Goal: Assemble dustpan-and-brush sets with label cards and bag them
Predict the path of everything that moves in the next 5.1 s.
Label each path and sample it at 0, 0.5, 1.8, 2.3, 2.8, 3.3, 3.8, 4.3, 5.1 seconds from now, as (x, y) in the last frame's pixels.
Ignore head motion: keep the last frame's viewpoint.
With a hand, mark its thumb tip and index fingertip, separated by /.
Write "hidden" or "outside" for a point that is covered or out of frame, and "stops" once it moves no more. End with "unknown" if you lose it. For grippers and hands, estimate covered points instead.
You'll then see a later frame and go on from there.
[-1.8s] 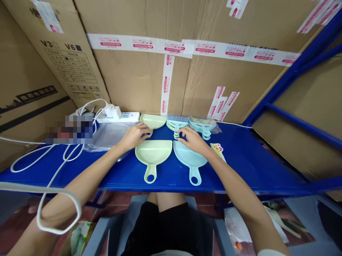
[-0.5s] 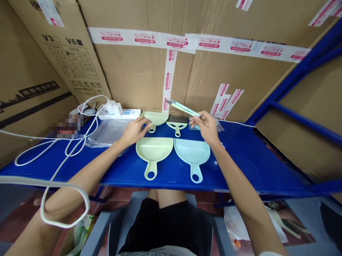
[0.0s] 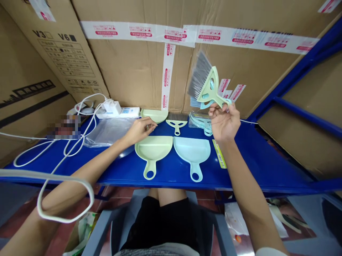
light blue hand brush: (199, 102) (210, 106) (167, 112) (165, 116) (197, 126) (191, 150) stops
green hand brush with grey bristles: (209, 85) (217, 91) (149, 116) (145, 118) (152, 116) (151, 115) (152, 116) (153, 117) (165, 124)
left hand: (156, 126)/(158, 128) (179, 136)/(182, 134) (168, 124)/(171, 121) (168, 130)/(164, 123) (162, 123)/(152, 122) (161, 129)/(150, 122) (163, 129)/(155, 123) (162, 130)/(155, 124) (170, 141)/(172, 133)
right hand: (230, 102)/(224, 111) (232, 103)/(228, 111) (172, 142)/(170, 143) (182, 125)/(187, 112) (203, 120)/(205, 106) (199, 142)/(193, 131) (199, 141)/(196, 132) (199, 144)/(194, 133) (186, 128)/(191, 107)

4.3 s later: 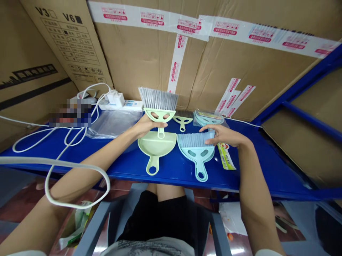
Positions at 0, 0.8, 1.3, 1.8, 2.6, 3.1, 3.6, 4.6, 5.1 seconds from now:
green hand brush with grey bristles: (160, 112) (172, 120) (170, 139) (158, 143) (155, 146) stops
left hand: (168, 126)/(161, 119) (176, 138)/(178, 130) (168, 117)/(170, 115) (154, 127)/(155, 127) (156, 122)/(158, 124) (157, 123)/(158, 125) (158, 124)/(158, 128) (170, 137)/(172, 133) (169, 142)/(172, 135)
right hand: (204, 143)/(199, 131) (193, 126)/(199, 104) (186, 132)/(183, 122) (174, 134)/(172, 129) (150, 174)/(151, 148) (156, 161)/(151, 151) (187, 181)/(178, 151) (198, 165)/(190, 152) (193, 174)/(190, 158)

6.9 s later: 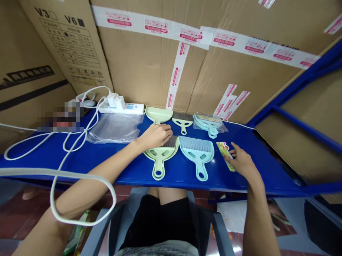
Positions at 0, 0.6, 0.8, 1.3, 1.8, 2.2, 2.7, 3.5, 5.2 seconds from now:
yellow label card: hidden (229, 158) (227, 156) (205, 139) (185, 135) (196, 132) (195, 145) stops
yellow label card: hidden hidden hidden (194, 139) (174, 139) (175, 130) (169, 134) (161, 141) (159, 141)
left hand: (170, 135)/(169, 137) (170, 136)/(168, 138) (170, 137)/(168, 138) (179, 135)/(181, 130) (183, 144)/(179, 136) (170, 134)/(166, 129) unknown

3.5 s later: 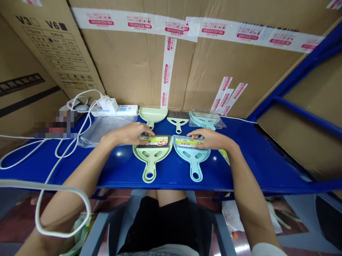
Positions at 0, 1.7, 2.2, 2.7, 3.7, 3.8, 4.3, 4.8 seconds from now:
yellow label card: (190, 142) (191, 143) (191, 143) (189, 143) (178, 141) stops
yellow label card: (154, 141) (152, 141) (152, 141) (155, 139) (159, 136) (160, 133) (161, 132) (161, 136)
right hand: (196, 147)/(186, 137) (226, 121)/(226, 122) (200, 125)/(198, 127) (190, 140)/(187, 135) (179, 136)/(173, 131) (173, 136)/(166, 126) (173, 129)/(169, 130) (174, 131)/(168, 130)

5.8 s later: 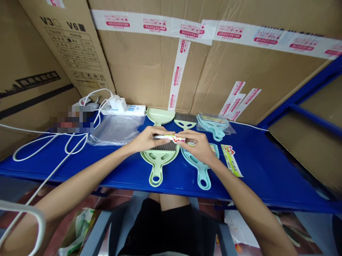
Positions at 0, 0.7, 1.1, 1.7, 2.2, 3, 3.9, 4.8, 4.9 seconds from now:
yellow label card: (213, 149) (213, 149) (213, 149) (198, 147) (198, 146) (179, 146) (177, 129) (175, 137) (175, 137)
yellow label card: (169, 138) (165, 140) (164, 142) (164, 144) (165, 145) hidden (163, 146) stops
left hand: (170, 141)/(176, 133) (165, 144)/(169, 135) (162, 146)/(167, 136) (163, 147)/(167, 141) (163, 141)/(166, 141) (174, 149)/(182, 138) (167, 131)/(165, 123) (171, 139)/(173, 129) (171, 139)/(173, 130)
right hand: (177, 141)/(173, 136) (177, 141)/(173, 139) (179, 139)/(175, 136) (201, 149)/(195, 141) (203, 153)/(195, 143) (183, 147)/(182, 142) (187, 134)/(189, 124) (182, 138)/(178, 129) (181, 140)/(177, 130)

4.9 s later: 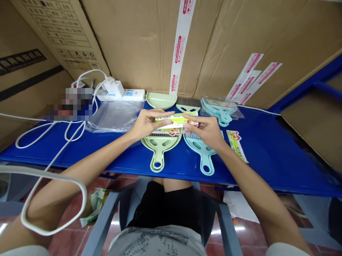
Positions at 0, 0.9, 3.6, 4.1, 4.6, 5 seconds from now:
yellow label card: (177, 121) (177, 118) (200, 134) (203, 134) (203, 134) hidden
right hand: (184, 125)/(180, 114) (186, 122)/(180, 111) (201, 135)/(194, 121) (204, 121)/(197, 116) (199, 123)/(193, 119) (173, 160)/(163, 116)

